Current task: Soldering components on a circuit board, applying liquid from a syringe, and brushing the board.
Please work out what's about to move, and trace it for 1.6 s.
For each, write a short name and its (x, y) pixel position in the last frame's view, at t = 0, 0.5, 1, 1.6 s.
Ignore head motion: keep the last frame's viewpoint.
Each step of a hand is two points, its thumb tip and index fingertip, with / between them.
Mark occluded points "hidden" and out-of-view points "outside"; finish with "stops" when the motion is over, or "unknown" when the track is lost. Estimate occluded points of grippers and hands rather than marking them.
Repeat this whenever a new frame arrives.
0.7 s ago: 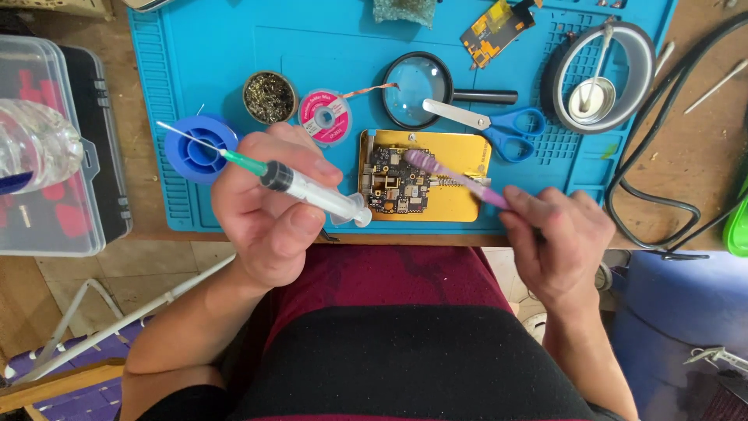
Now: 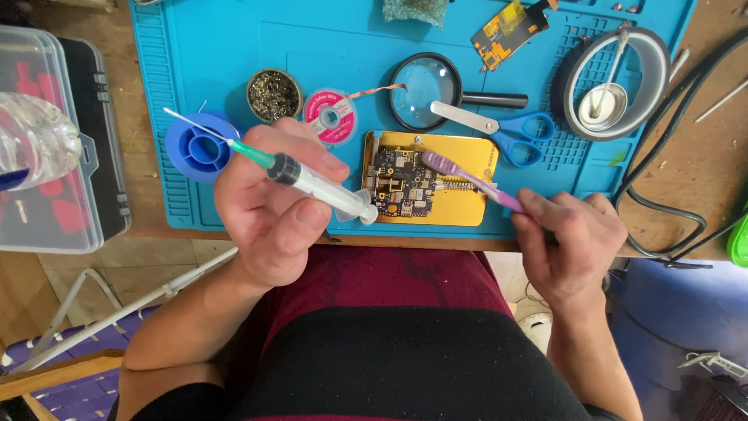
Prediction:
plastic syringe with green needle hub: (302, 178) (298, 172) (293, 171) (289, 165)
left hand: (317, 206)/(322, 174) (316, 197)/(325, 166) (314, 195)/(323, 165) (310, 188)/(319, 163)

